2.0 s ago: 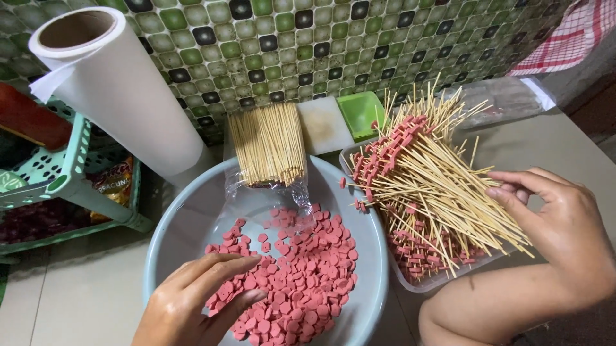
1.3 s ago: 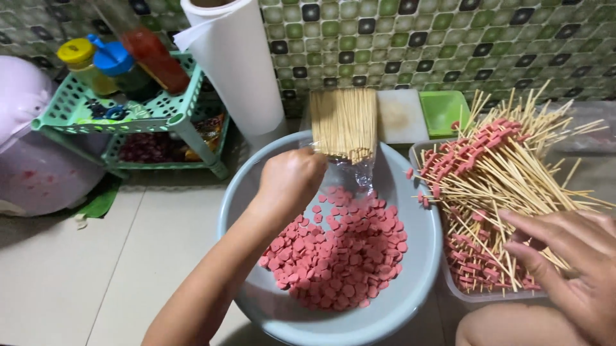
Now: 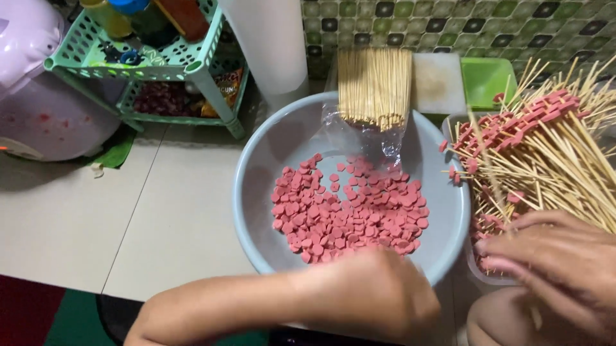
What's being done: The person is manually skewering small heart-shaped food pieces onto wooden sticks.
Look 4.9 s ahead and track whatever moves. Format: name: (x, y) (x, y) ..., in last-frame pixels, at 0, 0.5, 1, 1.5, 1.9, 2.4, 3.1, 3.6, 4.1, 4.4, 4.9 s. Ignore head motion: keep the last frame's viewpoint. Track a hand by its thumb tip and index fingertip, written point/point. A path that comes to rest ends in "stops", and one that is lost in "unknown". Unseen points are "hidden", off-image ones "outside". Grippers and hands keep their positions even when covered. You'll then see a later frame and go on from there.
wooden skewer: (489, 173) (492, 168) (436, 198) (383, 225) (391, 223) (391, 224) (401, 225) (419, 222) (420, 223) (582, 156) (596, 148)
small pink food piece: hidden hidden (312, 165) (319, 195) (322, 187) (332, 192) (336, 194) (341, 188) (347, 192) hidden hidden
left hand: (413, 296)/(408, 295) (301, 161)/(300, 162) (317, 176)/(326, 162) (314, 209)/(321, 185) (317, 200)/(324, 174) (326, 203)/(333, 179) (329, 205)/(340, 183) (333, 201)/(344, 178) (340, 206)/(350, 183) (343, 214)/(355, 162) (342, 219)/(355, 181)
right hand: (503, 276)/(484, 249) (511, 260)/(485, 230) (530, 293)/(499, 227) (474, 270)/(440, 241) (471, 269)/(438, 239) (471, 270)/(440, 239) (468, 279)/(441, 230) (505, 259)/(478, 229) (512, 268)/(483, 233) outside outside

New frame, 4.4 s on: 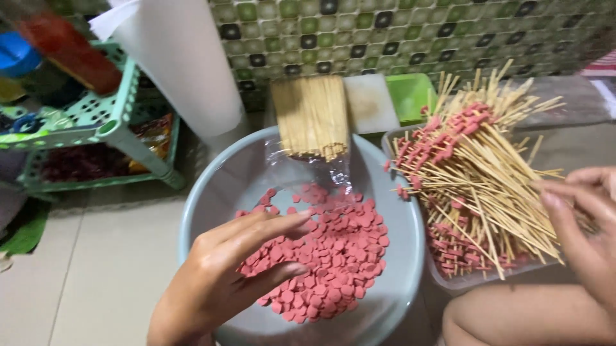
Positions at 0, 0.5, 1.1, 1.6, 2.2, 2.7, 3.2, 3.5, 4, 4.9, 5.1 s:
wooden skewer: (501, 161) (508, 151) hidden hidden hidden hidden hidden hidden hidden hidden hidden
wooden skewer: hidden hidden hidden hidden (349, 231) (432, 186) (382, 204) (379, 202) (347, 235) (351, 240) (352, 240)
left hand: (304, 274)/(305, 219) (305, 275)/(310, 233) (300, 215)/(306, 196) (318, 162)/(312, 158) (363, 290)/(351, 289) (317, 266)/(315, 263) (246, 200)/(243, 204) (256, 207)/(249, 206) (264, 231)/(274, 205) (249, 244)/(254, 213) (252, 247)/(257, 220)
right hand: (547, 201)/(543, 187) (557, 194)/(551, 184) (512, 223)/(501, 192) (482, 248)/(469, 211) (498, 279)/(471, 218) (444, 299)/(423, 278) (454, 287)/(416, 264) (451, 282)/(416, 261) (453, 297)/(410, 257) (444, 283)/(413, 261) (440, 277)/(411, 260)

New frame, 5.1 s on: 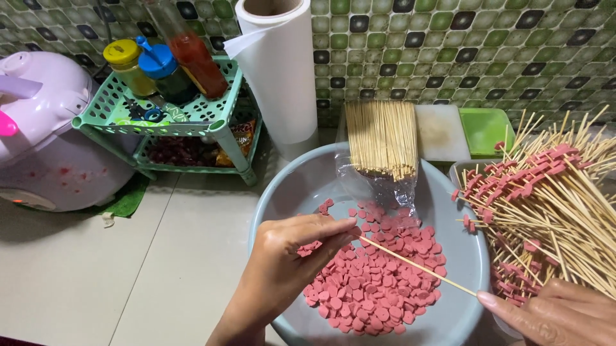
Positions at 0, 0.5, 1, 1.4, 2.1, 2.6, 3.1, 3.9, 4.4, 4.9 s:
wooden skewer: (418, 265) (424, 282) (429, 290) (429, 295) (423, 291) (428, 289) (427, 290) outside outside outside
small pink food piece: (354, 232) (359, 249) (368, 257) (368, 262) (368, 264) (377, 269) (371, 270) hidden hidden hidden
left hand: (347, 248)/(358, 224) (348, 259)/(361, 242) (348, 260)/(360, 246) (360, 269)/(359, 261) (361, 270)/(357, 262) (375, 286)/(383, 264) (372, 289)/(373, 264) (368, 293)/(370, 234) stops
right hand: (516, 324)/(484, 298) (512, 331)/(492, 317) (514, 334)/(498, 325) (512, 337)/(495, 328) (508, 345)/(491, 310) outside/(493, 312) outside/(496, 314) outside outside outside

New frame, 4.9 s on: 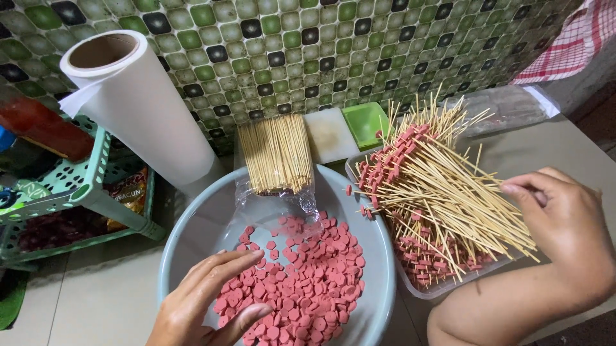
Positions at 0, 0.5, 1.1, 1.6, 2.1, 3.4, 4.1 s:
wooden skewer: hidden hidden hidden hidden (341, 245) (357, 208) (324, 243)
left hand: (273, 315)/(258, 260) (273, 309)/(259, 256) (273, 216)/(272, 219) (275, 184)/(270, 190) (395, 321)/(381, 319) (222, 244)/(221, 247) (227, 277)/(237, 251)
right hand: (516, 194)/(509, 188) (504, 191)/(498, 185) (497, 183)/(493, 167) (490, 188)/(481, 170) (474, 278)/(433, 220) (429, 290)/(403, 265) (426, 292)/(386, 266)

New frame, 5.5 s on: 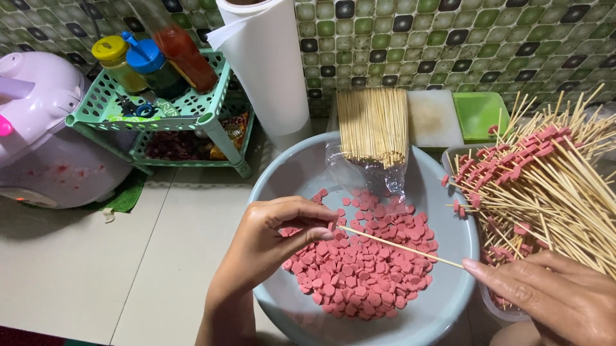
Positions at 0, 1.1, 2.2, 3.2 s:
wooden skewer: (400, 246) (403, 259) (412, 263) (610, 181)
small pink food piece: (333, 225) (339, 242) (344, 250) (559, 137)
left hand: (330, 238)/(336, 217) (340, 258)/(346, 231) (347, 269)/(349, 239) (342, 266)/(344, 217)
right hand: (516, 310)/(469, 266) (502, 321)/(468, 272) (503, 298)/(476, 265) outside

